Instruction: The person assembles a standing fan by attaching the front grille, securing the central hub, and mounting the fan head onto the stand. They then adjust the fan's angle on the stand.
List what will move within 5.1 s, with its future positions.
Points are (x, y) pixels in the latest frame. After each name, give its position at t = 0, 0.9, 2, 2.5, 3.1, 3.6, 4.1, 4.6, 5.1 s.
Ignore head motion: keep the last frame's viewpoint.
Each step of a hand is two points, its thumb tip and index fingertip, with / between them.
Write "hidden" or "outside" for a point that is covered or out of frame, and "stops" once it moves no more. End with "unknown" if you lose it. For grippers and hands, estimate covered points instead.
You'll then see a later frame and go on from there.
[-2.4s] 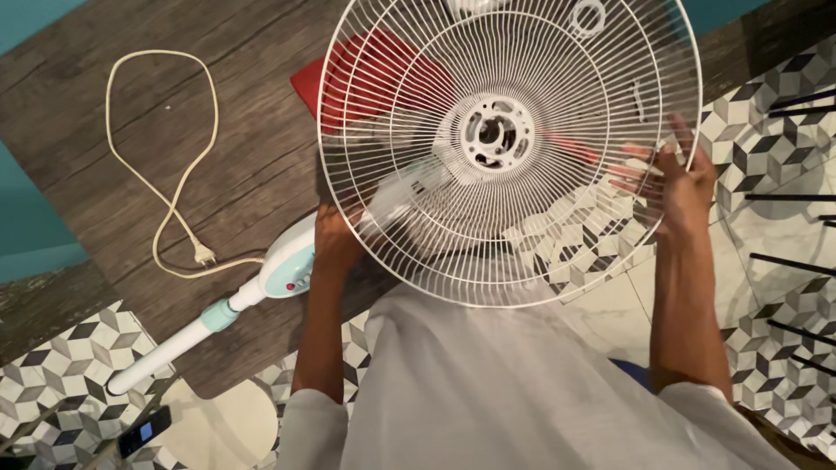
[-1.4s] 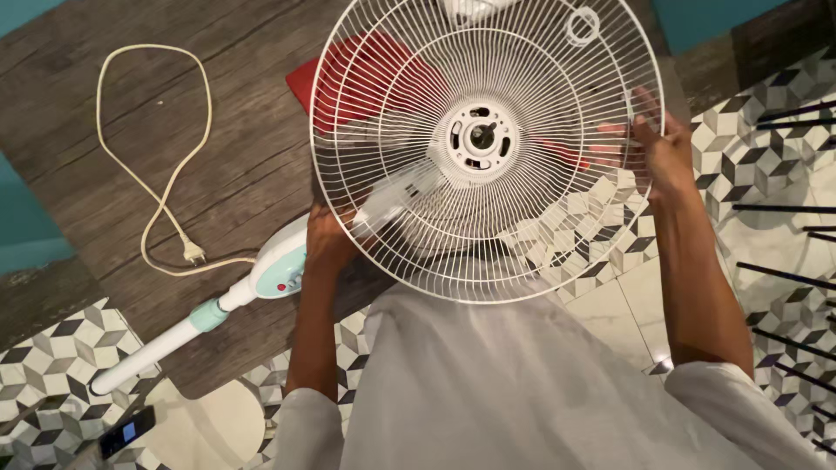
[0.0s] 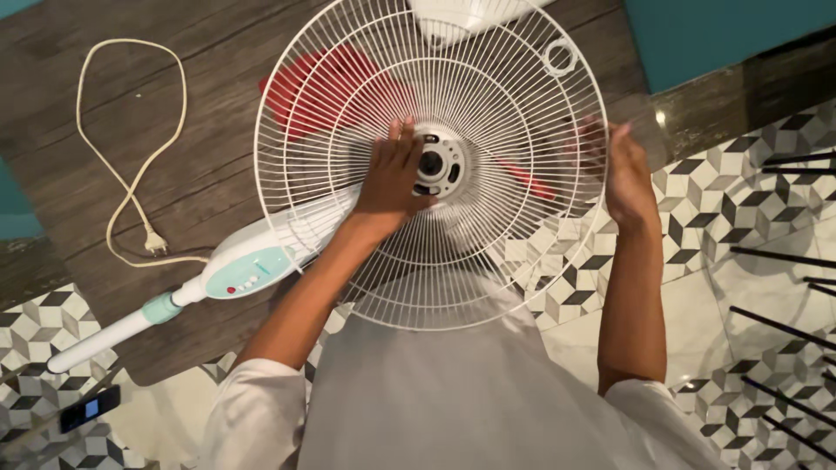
white plastic lock nut: (559, 56) (595, 47) (431, 166) stops
left hand: (432, 204)/(417, 138) (429, 210)/(418, 146) (425, 199)/(418, 161) (427, 196)/(408, 171) (424, 201)/(406, 189) (423, 196)/(401, 178) (421, 196)/(411, 160) (416, 191)/(413, 160) (420, 206)/(413, 163)
right hand: (623, 127)/(589, 120) (590, 50)/(593, 46) (452, 195)/(434, 136) (453, 193)/(428, 140) (457, 159)/(433, 128) (452, 163)/(432, 131) (447, 190)/(432, 142) (451, 188)/(434, 141) (451, 182)/(428, 135)

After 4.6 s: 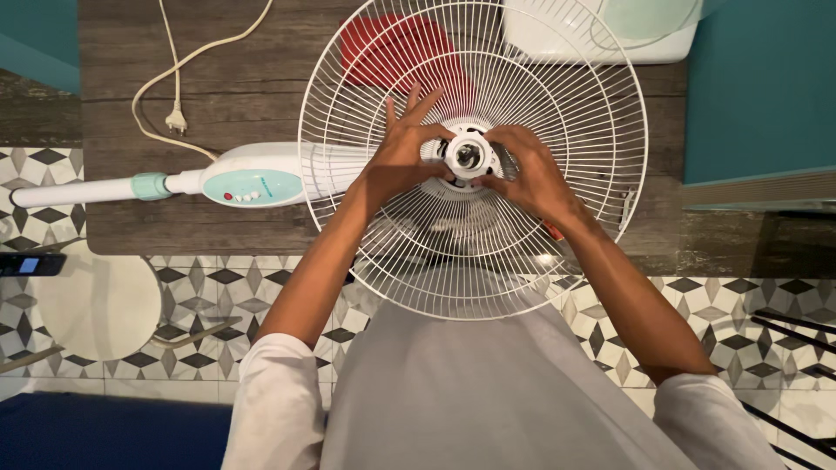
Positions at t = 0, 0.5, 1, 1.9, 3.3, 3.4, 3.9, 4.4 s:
left hand: (445, 178)/(456, 148) (444, 190)/(456, 147) (449, 184)/(459, 142) (441, 170)/(461, 141) (456, 181)/(456, 141) (455, 183)/(446, 147) (448, 189)/(450, 153) (449, 183)/(442, 159)
right hand: (479, 188)/(483, 138) (483, 180)/(483, 127) (473, 190)/(476, 135) (475, 185)/(479, 125) (477, 186)/(479, 136) (483, 173)/(479, 129) (492, 155)/(482, 121) (484, 171)/(483, 130)

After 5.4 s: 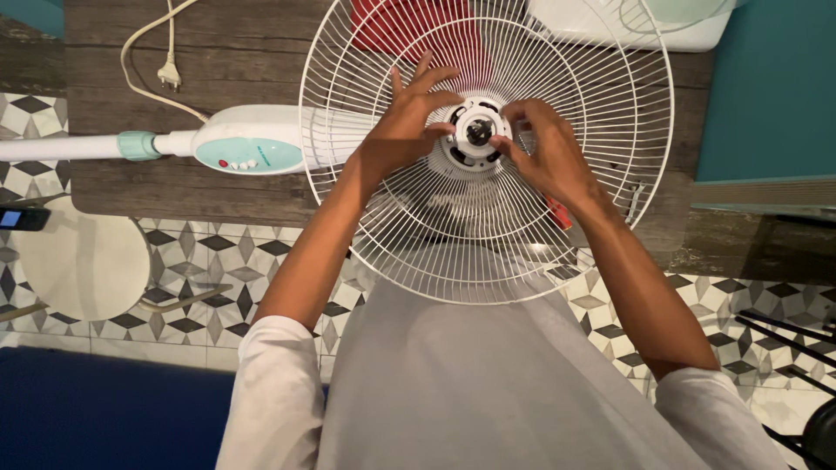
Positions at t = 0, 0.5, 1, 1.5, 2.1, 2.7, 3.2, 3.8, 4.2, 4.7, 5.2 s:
white wire fan grille: (483, 128) (483, 127) (479, 131) (482, 128) (482, 133) (482, 127) (485, 125) (480, 127) (464, 113) (466, 103) (468, 106)
left hand: (455, 138)/(468, 108) (463, 140)/(466, 115) (476, 172)/(468, 121) (489, 160)/(488, 95) (478, 168)/(475, 123) (464, 161)/(484, 112) (451, 112)/(473, 98) (355, 80)/(329, 16) (327, 69)/(324, 23) (310, 82)/(322, 42) (310, 82)/(327, 51)
right hand: (491, 151)/(504, 122) (488, 156)/(500, 107) (486, 166)/(506, 128) (494, 169)/(498, 117) (498, 168)/(499, 114) (492, 180)/(495, 107) (468, 164)/(510, 121) (468, 159)/(478, 106) (466, 165)/(487, 103) (455, 140)/(505, 114) (462, 125)/(510, 124)

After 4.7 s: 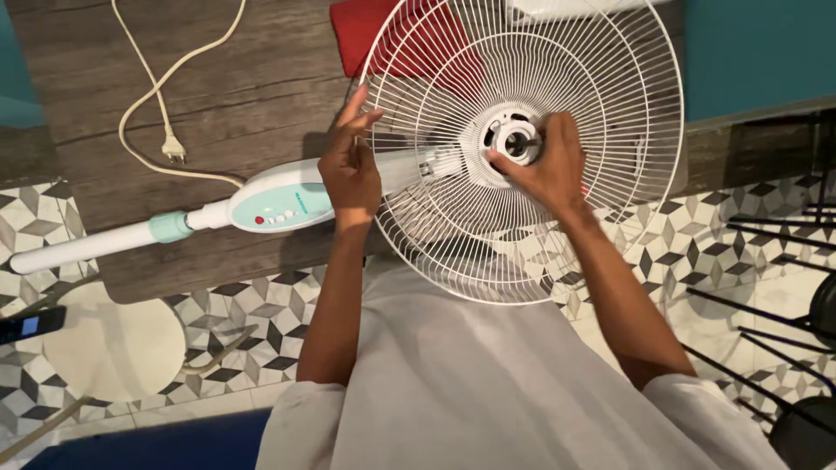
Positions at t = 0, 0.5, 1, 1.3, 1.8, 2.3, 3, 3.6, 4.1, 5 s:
white wire fan grille: (519, 138) (519, 139) (527, 133) (525, 134) (530, 146) (505, 157) (510, 156) (506, 145) (513, 150) (516, 146)
white plastic lock nut: (517, 144) (516, 143) (518, 135) (513, 139) (515, 158) (512, 166) (510, 164) (507, 150) (511, 154) (516, 152)
left hand: (360, 150)/(375, 116) (361, 149)/(377, 120) (364, 149)/(381, 121) (364, 146)/(382, 122) (375, 152)/(390, 115) (378, 199)/(374, 170) (393, 194)/(395, 169) (402, 200)/(399, 161) stops
right hand: (493, 162)/(534, 128) (492, 145)/(537, 134) (512, 163)/(537, 116) (491, 158)/(535, 140) (516, 189)/(527, 132) (502, 190)/(529, 151) (508, 194)/(533, 149) (503, 184)/(533, 148) (508, 181)/(505, 130) (504, 178)/(534, 137)

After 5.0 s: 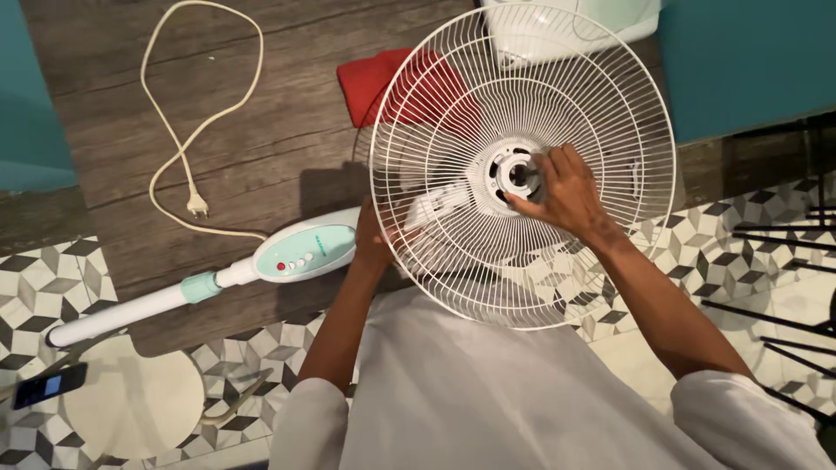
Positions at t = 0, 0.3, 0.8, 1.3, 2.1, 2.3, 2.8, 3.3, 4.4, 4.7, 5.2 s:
white wire fan grille: (519, 170) (513, 165) (514, 167) (513, 165) (522, 162) (514, 164) (510, 165) (515, 151) (521, 152) (522, 155) (513, 144)
white plastic lock nut: (519, 175) (514, 170) (514, 174) (513, 173) (522, 172) (514, 177) (508, 173) (515, 163) (519, 159) (519, 162) (511, 148)
left hand: (418, 227)/(411, 197) (398, 218)/(401, 195) (416, 222)/(409, 198) (415, 224)/(407, 194) (418, 220)/(411, 194) (414, 224)/(408, 200) (414, 223)/(406, 194) (368, 187)/(381, 193) (384, 186)/(393, 190) (376, 188)/(394, 188) (415, 201)/(410, 188)
right hand: (509, 201)/(535, 160) (492, 179)/(530, 171) (505, 201)/(518, 152) (497, 200)/(531, 149) (498, 187)/(538, 172) (516, 210)/(523, 155) (507, 202)/(528, 161) (496, 174)/(534, 153) (499, 171)/(532, 156) (497, 164)/(531, 157) (482, 151)/(530, 136)

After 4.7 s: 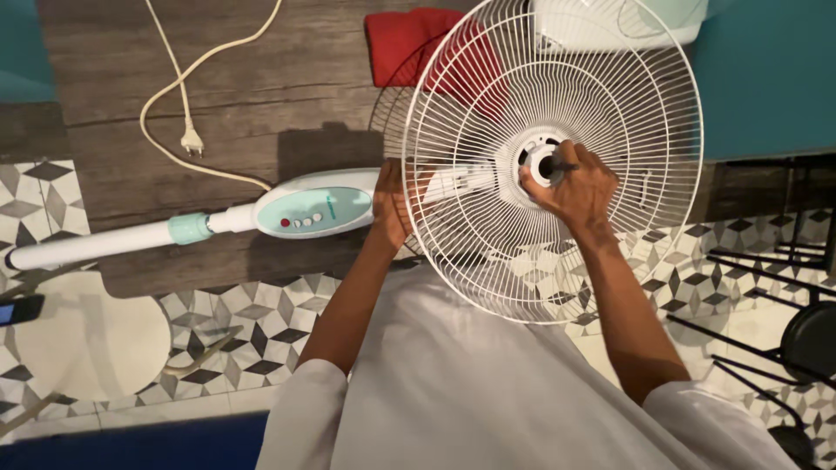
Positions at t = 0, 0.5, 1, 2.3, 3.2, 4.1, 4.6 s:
white and mint fan body with pole: (320, 204) (324, 215) (319, 202) (435, 179) stops
white plastic lock nut: (546, 166) (539, 150) (526, 151) (584, 160) (564, 163) stops
left hand: (391, 165)/(410, 169) (428, 186)/(425, 172) (428, 197)/(425, 165) (572, 194)/(572, 139) (549, 192)/(580, 148) (557, 193)/(575, 142) (554, 195)/(578, 151)
right hand: (524, 164)/(559, 162) (510, 147)/(560, 141) (513, 183)/(523, 143) (641, 220)/(690, 202) (645, 211)/(690, 191) (639, 213)/(674, 195) (640, 213)/(675, 193)

